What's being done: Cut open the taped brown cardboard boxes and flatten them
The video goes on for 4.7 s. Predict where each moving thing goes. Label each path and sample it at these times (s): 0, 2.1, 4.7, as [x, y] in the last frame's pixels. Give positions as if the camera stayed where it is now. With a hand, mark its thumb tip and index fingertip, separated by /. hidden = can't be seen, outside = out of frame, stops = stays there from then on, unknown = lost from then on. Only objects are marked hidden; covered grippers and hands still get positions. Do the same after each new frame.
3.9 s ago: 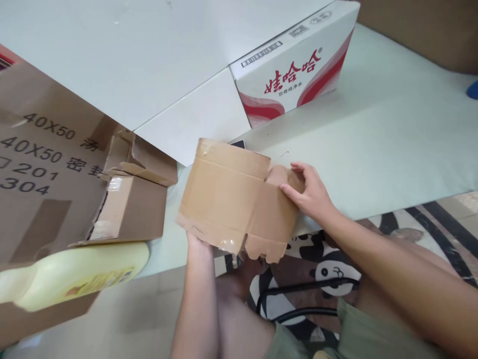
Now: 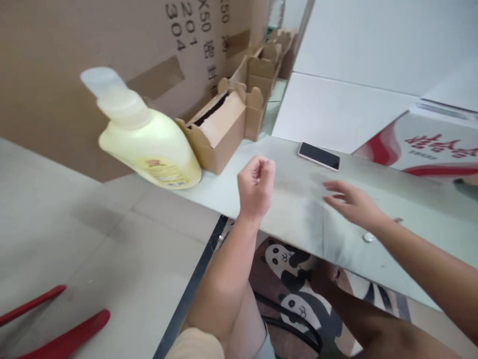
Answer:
brown cardboard box: [217, 130] hidden [333, 181]
white utility knife: [372, 235] [385, 213] hidden
right hand: [326, 197]/[325, 190] [403, 226]/[394, 213] [418, 226]/[415, 232]

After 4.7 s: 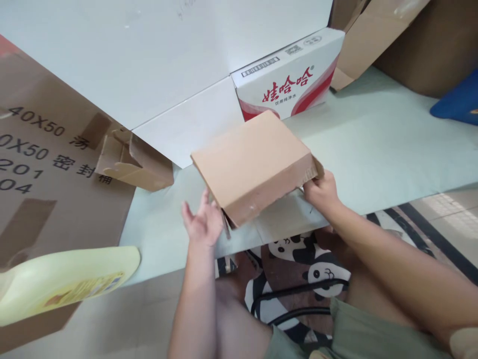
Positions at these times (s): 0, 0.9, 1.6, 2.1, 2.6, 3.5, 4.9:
brown cardboard box: [254, 168] [235, 183] [247, 185] [225, 185] [254, 184] [290, 264] [252, 207]
right hand: [300, 175]/[302, 181] [289, 193]/[277, 186] [290, 204]/[281, 183] [285, 200]/[274, 173] [286, 156]/[280, 152] [287, 206]/[305, 207] [286, 184]/[282, 180]

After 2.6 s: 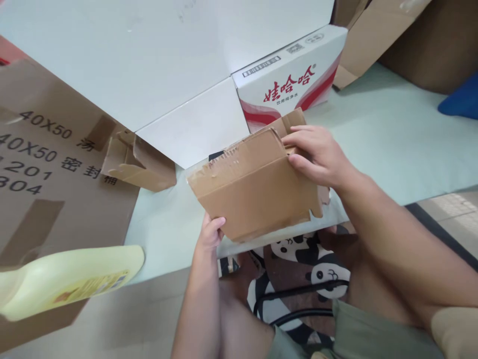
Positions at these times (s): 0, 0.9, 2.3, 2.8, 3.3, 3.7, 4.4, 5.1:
brown cardboard box: [255, 184] [292, 266] [254, 207] [341, 180] outside [373, 56] stops
brown cardboard box: [138, 163] [138, 163] [138, 163] [138, 163] [138, 163] [138, 163] [147, 203] [234, 226]
left hand: [224, 219]/[219, 196] [236, 264]/[247, 248] [196, 200]/[201, 196] [200, 203]/[198, 204] [203, 201]/[205, 204] [147, 232]/[151, 235] [110, 261]/[118, 264] [200, 209]/[199, 194]
right hand: [287, 157]/[281, 152] [288, 206]/[307, 208] [287, 184]/[284, 181] [388, 185]/[387, 194] [385, 75]/[379, 86] [259, 199]/[259, 192] [151, 223]/[159, 224] [255, 260]/[236, 232]

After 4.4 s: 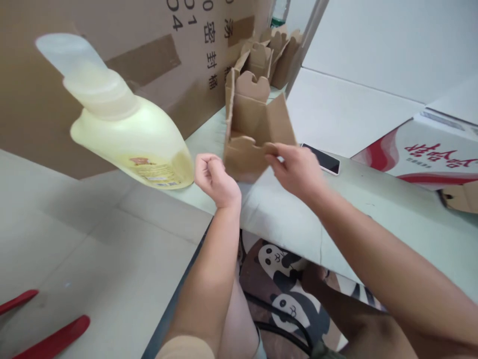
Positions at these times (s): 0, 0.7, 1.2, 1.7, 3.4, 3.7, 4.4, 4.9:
brown cardboard box: [258, 135] [343, 230] [308, 176] [332, 179] [304, 172] [306, 171] [307, 178] [307, 176]
white utility knife: [389, 241] [389, 241] [389, 241] [389, 241] [408, 238] [402, 236] [394, 234] [389, 236]
left hand: [213, 159]/[217, 168] [336, 191]/[344, 176] [288, 158]/[288, 158] [328, 194]/[318, 194] [309, 184]/[305, 177] [313, 185]/[307, 176] [314, 188]/[306, 183] [322, 189]/[316, 181]
right hand: [269, 159]/[267, 165] [401, 288]/[410, 250] [358, 250]/[357, 217] [405, 251]/[394, 214] [412, 244]/[386, 248] [397, 244]/[387, 244] [395, 243]/[374, 226] [389, 243]/[369, 227]

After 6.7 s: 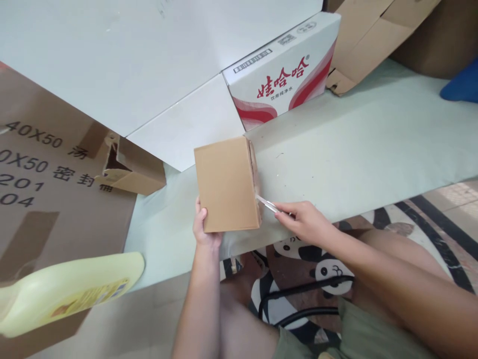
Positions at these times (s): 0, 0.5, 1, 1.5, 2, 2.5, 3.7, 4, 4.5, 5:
left hand: [205, 208]/[205, 197] [206, 211]/[214, 202] [206, 209]/[212, 199] [203, 209]/[209, 199] [203, 209]/[210, 198] [203, 208]/[211, 199] stops
right hand: [276, 214]/[265, 212] [278, 208]/[265, 201] [275, 213]/[262, 208] [277, 213]/[270, 214] [279, 207]/[275, 214] [277, 209]/[273, 214] [276, 213]/[280, 220] [276, 214]/[281, 220] [276, 215]/[280, 219] [279, 210]/[281, 214]

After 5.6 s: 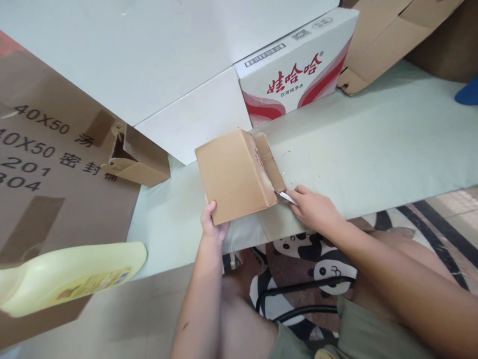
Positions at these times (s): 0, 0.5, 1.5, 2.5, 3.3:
brown cardboard box: [235, 176] [225, 173] [240, 173] [249, 179] [239, 179]
white utility knife: [288, 198] [297, 192] hidden hidden [291, 185]
left hand: [214, 201]/[217, 192] [202, 200]/[210, 191] [213, 199]/[221, 192] [207, 203]/[217, 194] [228, 202]/[219, 195]
right hand: [292, 202]/[285, 197] [300, 195]/[295, 188] [283, 204]/[278, 176] [276, 210]/[273, 182] [276, 209]/[270, 186]

